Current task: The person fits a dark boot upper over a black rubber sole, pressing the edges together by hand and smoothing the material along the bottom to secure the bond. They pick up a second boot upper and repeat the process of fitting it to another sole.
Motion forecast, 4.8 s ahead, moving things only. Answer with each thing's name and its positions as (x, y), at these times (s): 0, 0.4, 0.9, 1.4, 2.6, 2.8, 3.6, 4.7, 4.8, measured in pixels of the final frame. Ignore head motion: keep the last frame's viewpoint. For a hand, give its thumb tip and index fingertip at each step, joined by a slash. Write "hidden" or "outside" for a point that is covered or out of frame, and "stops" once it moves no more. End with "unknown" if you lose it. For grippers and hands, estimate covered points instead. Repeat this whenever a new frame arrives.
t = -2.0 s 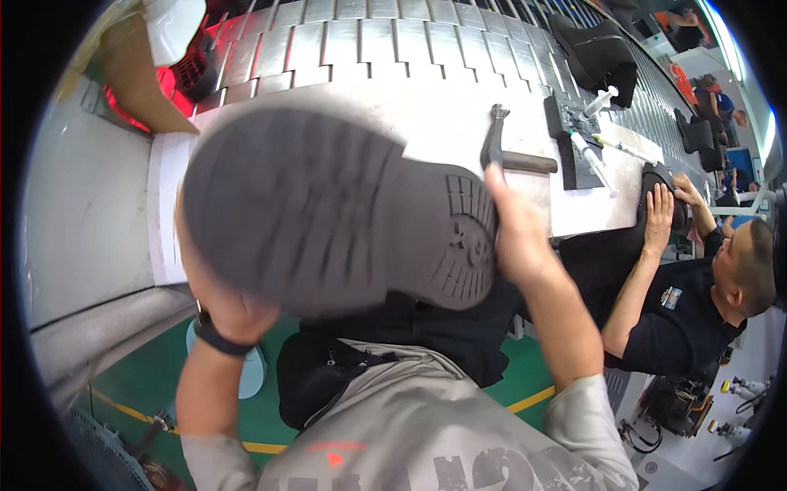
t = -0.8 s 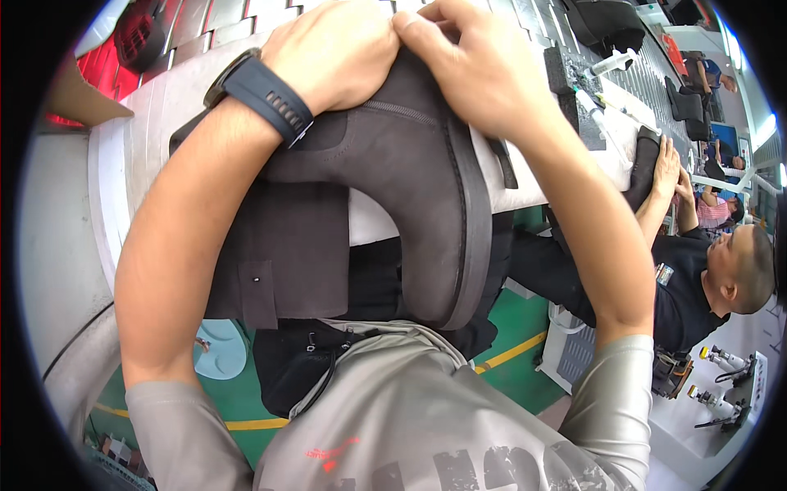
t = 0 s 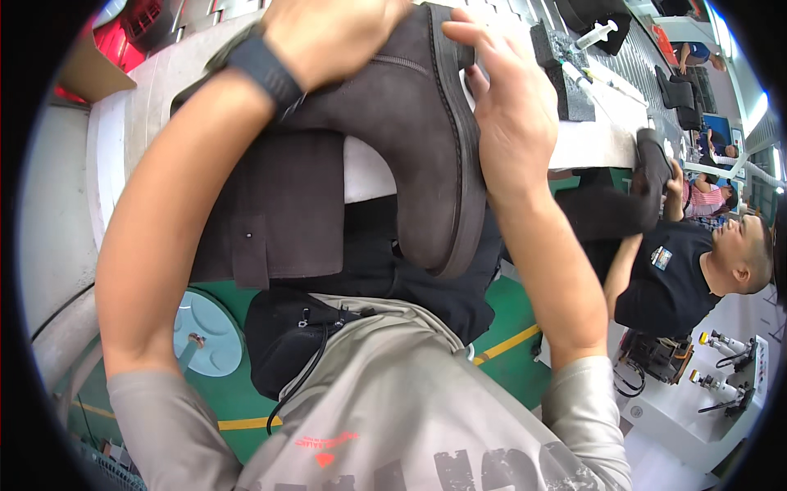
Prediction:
dark suede zippered boot with sole: (363, 117) (336, 123) (316, 121) (341, 104) (379, 251) (380, 272) (361, 266) (369, 286) (370, 286)
left hand: (417, 3)/outside (418, 273)/(458, 94) (414, 252)/(443, 116) (465, 298)/(424, 176) (108, 290)/(218, 170) (103, 314)/(263, 131) (318, 224)/(316, 105) (479, 216)/(458, 165) (479, 216)/(458, 166)
right hand: (491, 30)/(452, 30) (618, 200)/(547, 69) (409, 150)/(399, 54) outside (401, 347)/(404, 277) (385, 337)/(408, 277) (393, 301)/(402, 243) (519, 174)/(476, 230) (520, 175)/(477, 230)

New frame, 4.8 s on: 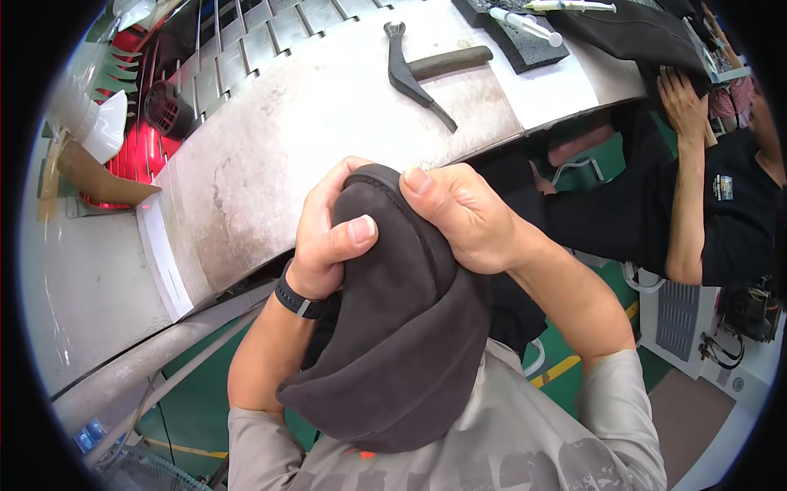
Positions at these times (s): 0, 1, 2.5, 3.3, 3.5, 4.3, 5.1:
dark suede zippered boot with sole: (393, 307) (391, 256) outside stops
black rubber sole: (168, 109) (168, 109) (168, 109) (168, 109) (168, 109) (206, 65) (304, 112)
left hand: (372, 221)/(386, 175) (245, 133)/(286, 120) (303, 214)/(279, 193) (385, 300)/(416, 268) (530, 458)/(530, 437) (218, 90)/(200, 85) outside/(172, 6)
right hand: (408, 160)/(413, 232) (470, 316)/(468, 292) (378, 33)/(391, 25) (403, 66)/(420, 71) (408, 62)/(413, 58) (417, 72)/(422, 67) (416, 92)/(418, 75)

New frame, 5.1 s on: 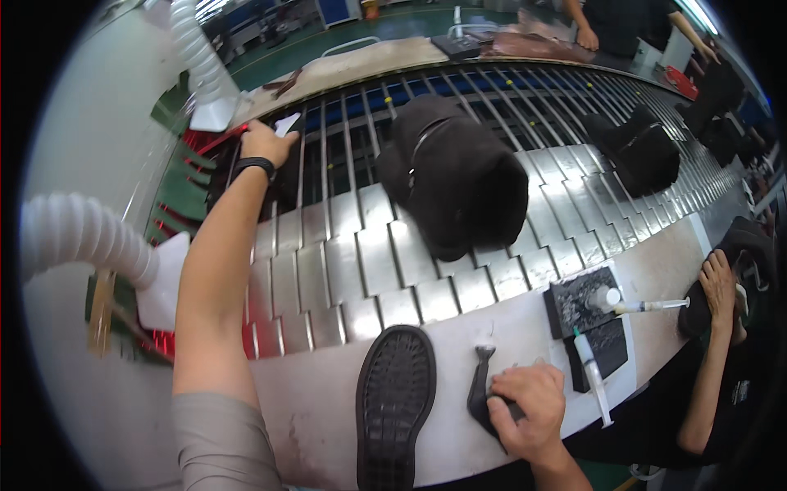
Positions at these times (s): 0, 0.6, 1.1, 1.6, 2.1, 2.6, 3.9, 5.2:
dark suede boot upper: (264, 172) (232, 136) (288, 456) outside outside outside outside outside
black rubber sole: (395, 405) (395, 405) (395, 405) (395, 405) (389, 460) outside outside outside
left hand: (293, 135)/(254, 126) (242, 168)/(198, 163) outside outside/(424, 490) (365, 415)/(378, 387) (307, 484)/(376, 487) outside outside
right hand: (492, 399)/(499, 388) (489, 383)/(496, 378) outside outside outside/(474, 490) outside/(465, 487) outside outside

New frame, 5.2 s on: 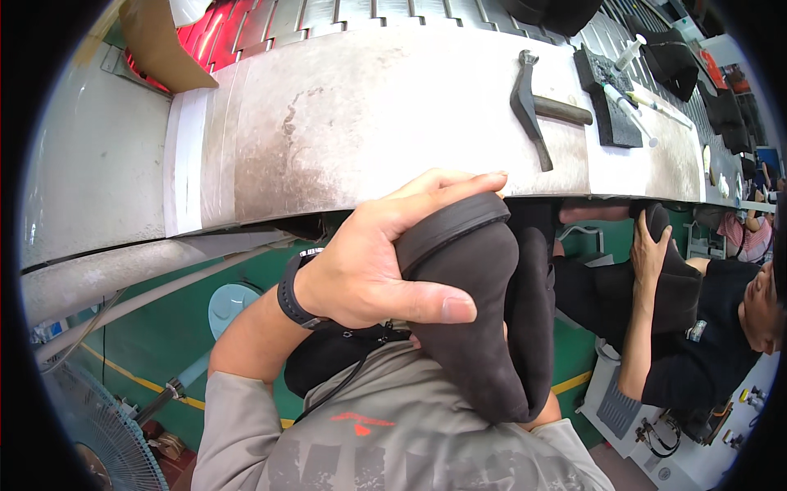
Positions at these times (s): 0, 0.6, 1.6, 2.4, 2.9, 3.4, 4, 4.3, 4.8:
dark suede boot upper: (480, 325) (487, 314) (521, 307) (510, 301) (513, 303) (508, 322) (505, 338) (502, 248) (476, 121)
black rubber sole: (451, 227) (454, 214) (514, 218) (500, 205) (516, 192) (512, 173) (559, 205) (549, 122) (558, 53)
left hand: (467, 330)/(490, 174) (484, 279)/(493, 164) (472, 286)/(482, 215) (476, 252)/(474, 211) (491, 220)/(508, 188) (505, 318)/(412, 40) (479, 306)/(529, 130) (547, 233)/(540, 106) (510, 112)/(470, 8)
right hand: (481, 271)/(478, 245) (450, 287)/(460, 250) (457, 296)/(450, 271) (478, 291)/(450, 290) (510, 285)/(464, 291) (514, 285)/(469, 289) (516, 292)/(472, 286) (490, 252)/(555, 202) (581, 152)/(626, 101)

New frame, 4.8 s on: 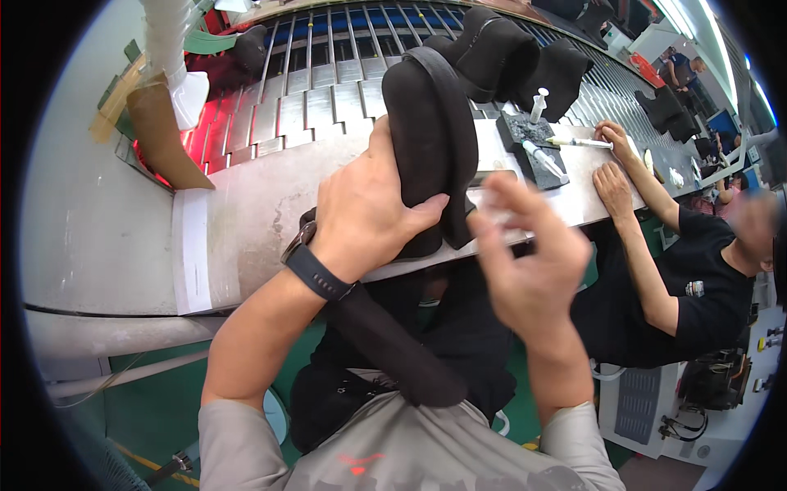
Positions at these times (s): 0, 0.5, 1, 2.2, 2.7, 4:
dark suede boot upper: (406, 209) (408, 189) (408, 193) (375, 190) (373, 207) (372, 213)
black rubber sole: (455, 141) (459, 141) (456, 142) (409, 140) (393, 125) (407, 158)
left hand: (429, 196)/(389, 122) (433, 204)/(384, 115) (431, 203)/(380, 117) (393, 194)/(349, 115) (398, 188)/(353, 117) (382, 193)/(348, 118)
right hand: (472, 214)/(498, 165) (436, 108)/(431, 85) (441, 113)/(438, 87) (395, 120)/(385, 84) (392, 127)/(388, 74) (396, 129)/(422, 134)

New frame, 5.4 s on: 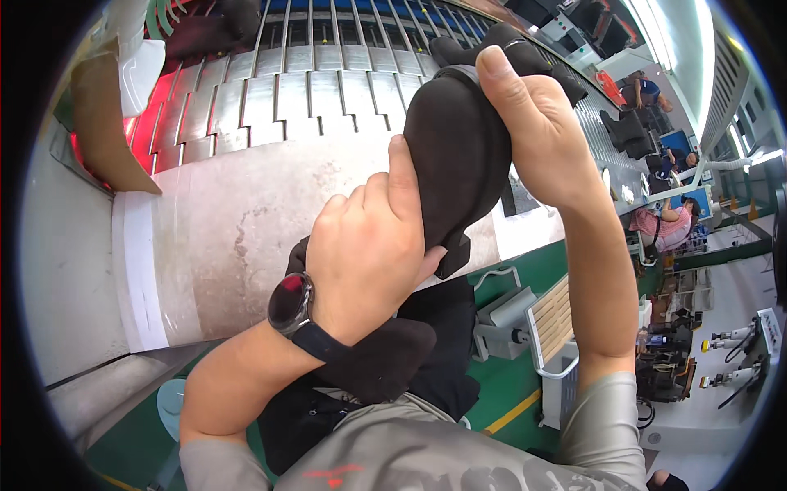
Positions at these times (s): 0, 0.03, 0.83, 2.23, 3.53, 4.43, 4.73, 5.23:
dark suede boot upper: (437, 203) (438, 203) (396, 347) (408, 233) (492, 249) (516, 244) (514, 214) (432, 211)
black rubber sole: (492, 166) (493, 166) (482, 271) (490, 197) (541, 236) (553, 234) (547, 217) (500, 189)
left hand: (425, 247)/(398, 133) (426, 248)/(398, 134) (318, 236)/(357, 239) (410, 202)/(401, 107) (451, 303)/(452, 194) (454, 307)/(467, 204) (457, 261)/(466, 164) (445, 186)/(429, 92)
right hand: (488, 39)/(493, 134) (487, 41)/(493, 136) (499, 412)/(565, 248) (549, 110)/(509, 82) (566, 187)/(557, 165) (570, 184)/(543, 157) (541, 140)/(522, 126) (514, 92)/(479, 80)

